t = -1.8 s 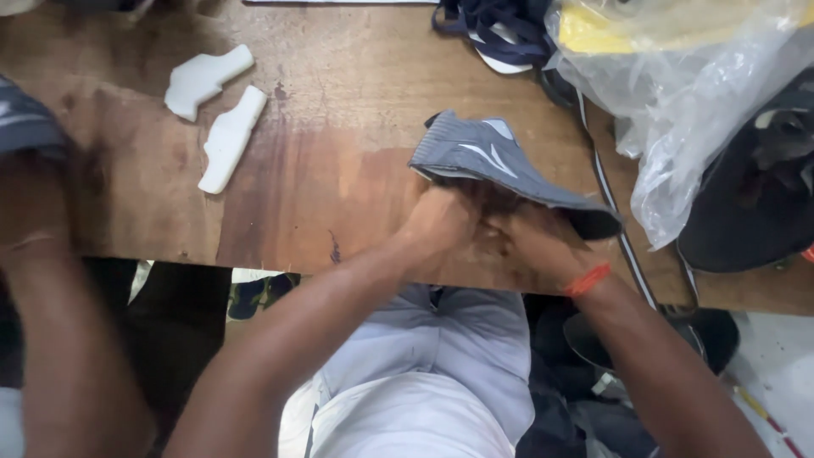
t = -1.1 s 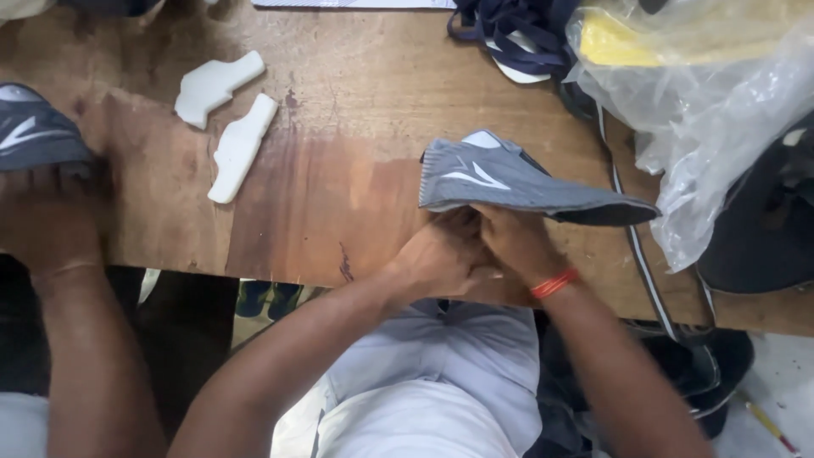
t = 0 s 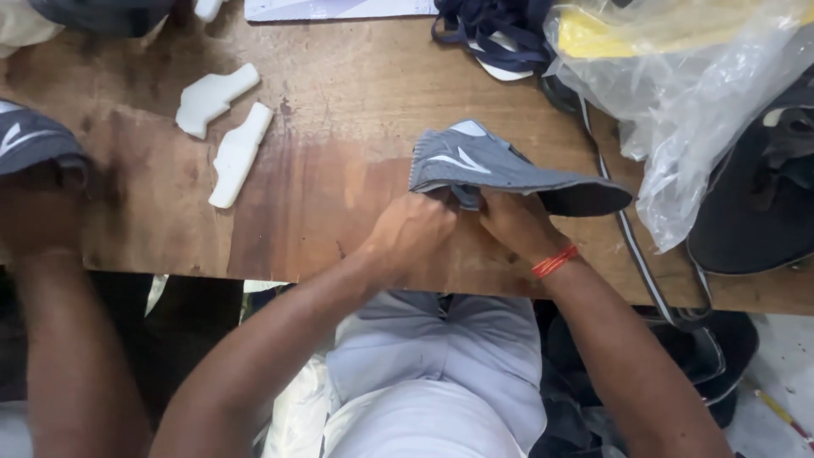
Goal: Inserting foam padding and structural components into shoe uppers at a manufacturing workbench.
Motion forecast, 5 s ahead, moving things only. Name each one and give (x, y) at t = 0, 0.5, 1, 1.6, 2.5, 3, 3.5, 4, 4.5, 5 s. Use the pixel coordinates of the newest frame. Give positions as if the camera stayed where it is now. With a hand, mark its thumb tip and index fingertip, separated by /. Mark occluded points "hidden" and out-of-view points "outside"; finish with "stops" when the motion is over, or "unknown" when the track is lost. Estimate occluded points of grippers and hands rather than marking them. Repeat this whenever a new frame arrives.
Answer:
grey knit shoe upper with white logo: (499, 167) (487, 183) (496, 168) (509, 169) hidden hidden hidden hidden hidden hidden
grey knit shoe upper with white logo and foam heel pad: hidden hidden hidden hidden outside outside (529, 157) (476, 317) (469, 325) (469, 326)
left hand: (436, 229)/(432, 227) (418, 240)/(422, 229) (438, 239)/(444, 211) (443, 238)/(463, 207) outside outside (497, 179)/(494, 169) (444, 221)/(434, 154) (392, 168)/(392, 172) (394, 182)/(397, 167)
right hand: (480, 200)/(469, 172) (472, 206)/(465, 177) (461, 193)/(442, 173) (471, 225)/(467, 192) (480, 258)/(485, 234) unknown

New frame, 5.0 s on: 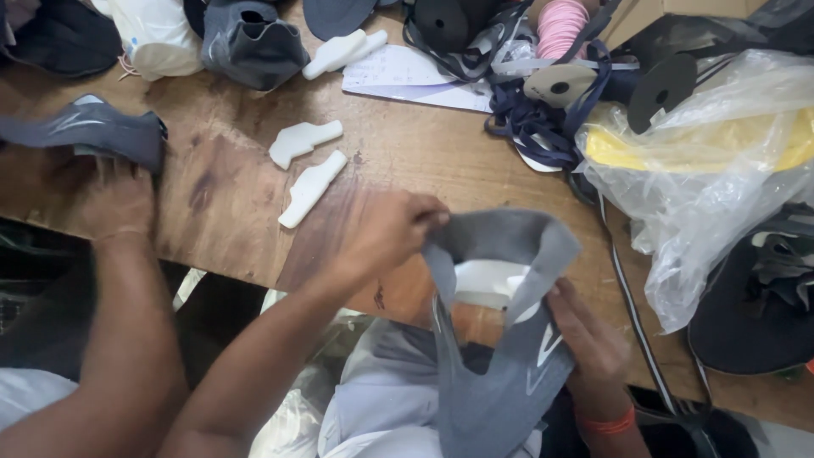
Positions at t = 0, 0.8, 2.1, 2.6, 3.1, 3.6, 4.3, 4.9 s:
grey knit shoe upper with white logo and foam heel pad: (502, 333) (499, 227) (519, 195) (520, 195) (505, 188) (512, 192) (514, 193) (501, 195)
left hand: (444, 225)/(447, 215) (504, 395)/(521, 406) (508, 229)/(516, 215) (491, 242)/(489, 238) (482, 234)/(482, 235) (490, 224)/(493, 213) (491, 239)/(507, 204) (494, 240)/(498, 203)
right hand: (552, 315)/(556, 285) (523, 251)/(526, 250) (519, 225)/(521, 225) (525, 225)/(521, 220) (517, 232)/(509, 207) (502, 234)/(508, 215) (511, 222)/(512, 228) (518, 250)/(514, 238)

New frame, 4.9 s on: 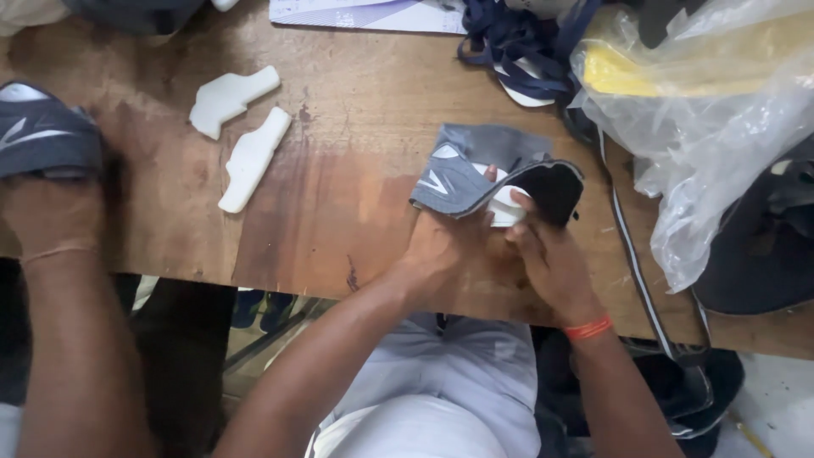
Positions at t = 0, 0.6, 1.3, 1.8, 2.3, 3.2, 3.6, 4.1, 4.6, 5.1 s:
grey knit shoe upper with white logo and foam heel pad: (493, 173) (496, 160) (481, 158) (507, 131) (502, 166) (499, 170) (534, 191) (493, 152) (473, 153) (495, 167)
left hand: (484, 213)/(487, 168) (486, 214)/(499, 187) (481, 208)/(486, 169) (489, 213)/(477, 172) (488, 218)/(486, 175) (498, 236)/(509, 186) (488, 223)/(489, 214) (460, 188)/(467, 181) (460, 218)/(471, 166) (501, 173)/(492, 128)
right hand: (514, 227)/(508, 211) (499, 191)/(505, 183) (474, 189)/(476, 188) (490, 147)/(494, 131) (492, 189)/(487, 176) (493, 210)/(492, 184) (487, 239)/(480, 206) (499, 218)/(498, 192) (489, 212)/(484, 199) (502, 205)/(501, 199)

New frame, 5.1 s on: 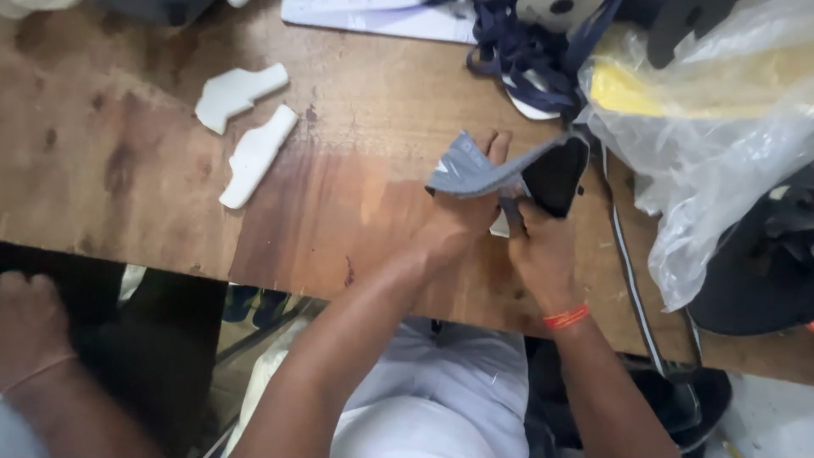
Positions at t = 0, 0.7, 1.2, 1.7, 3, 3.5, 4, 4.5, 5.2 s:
grey knit shoe upper with white logo and foam heel pad: (506, 172) (511, 171) (502, 197) (513, 188) (519, 175) (451, 177) (450, 176) (463, 174) (459, 188)
left hand: (512, 179)/(506, 133) (506, 178)/(513, 189) (497, 229)/(513, 197) (484, 246)/(491, 224) (495, 241)/(504, 245) (462, 188)/(463, 177) (461, 197)/(472, 183) (496, 179)/(506, 164) (450, 206)/(465, 180)
right hand: (510, 211)/(510, 204) (511, 221)/(509, 193) (511, 245)/(509, 201) (508, 223)/(511, 201) (477, 228)/(484, 197) (497, 214)/(495, 188) (486, 214)/(488, 202) (508, 221)/(500, 197) (489, 242)/(483, 217)

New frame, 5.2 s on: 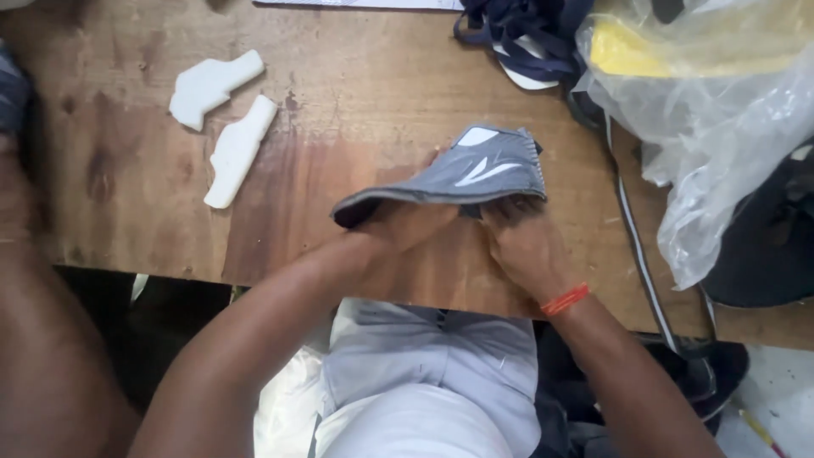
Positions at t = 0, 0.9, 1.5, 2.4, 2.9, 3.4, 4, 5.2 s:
grey knit shoe upper with white logo and foam heel pad: (458, 176) (460, 169) (490, 199) (461, 201) (487, 197) (505, 177) stops
left hand: (449, 194)/(464, 167) (453, 202)/(456, 183) (473, 254)/(480, 233) (490, 264)/(499, 224) (476, 226)/(468, 188) (458, 193)/(460, 172) (467, 199)/(476, 178) (466, 235)/(481, 191)
right hand: (490, 229)/(483, 204) (450, 244)/(462, 199) (497, 207)/(498, 193) (540, 209)/(526, 158) (442, 281)/(434, 269) (496, 200)/(489, 169) (480, 192)/(491, 159) (505, 195)/(509, 169)

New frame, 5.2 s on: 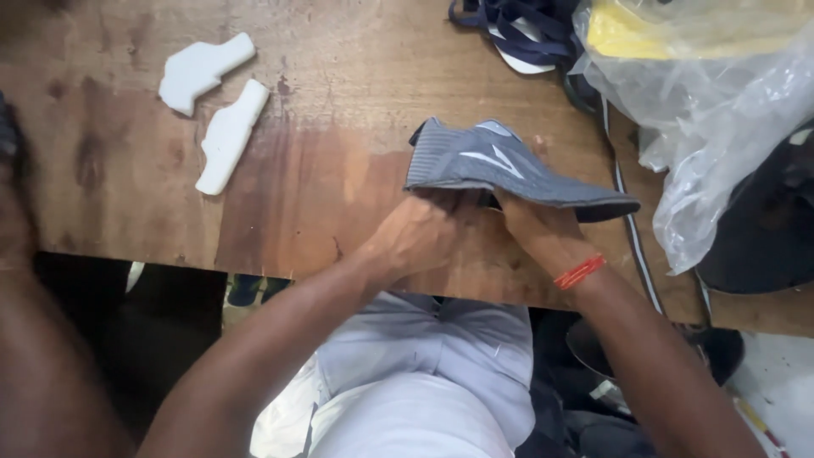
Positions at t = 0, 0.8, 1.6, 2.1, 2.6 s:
grey knit shoe upper with white logo and foam heel pad: (502, 172) (529, 165) (502, 178) (510, 165) (490, 165)
left hand: (461, 227)/(476, 182) (489, 277)/(494, 213) (499, 279)/(490, 223) (494, 276)/(492, 213) (487, 289)/(464, 274)
right hand: (501, 184)/(504, 158) (523, 180)/(514, 154) (470, 203)/(459, 181) (490, 184)/(481, 167) (446, 224)/(431, 187)

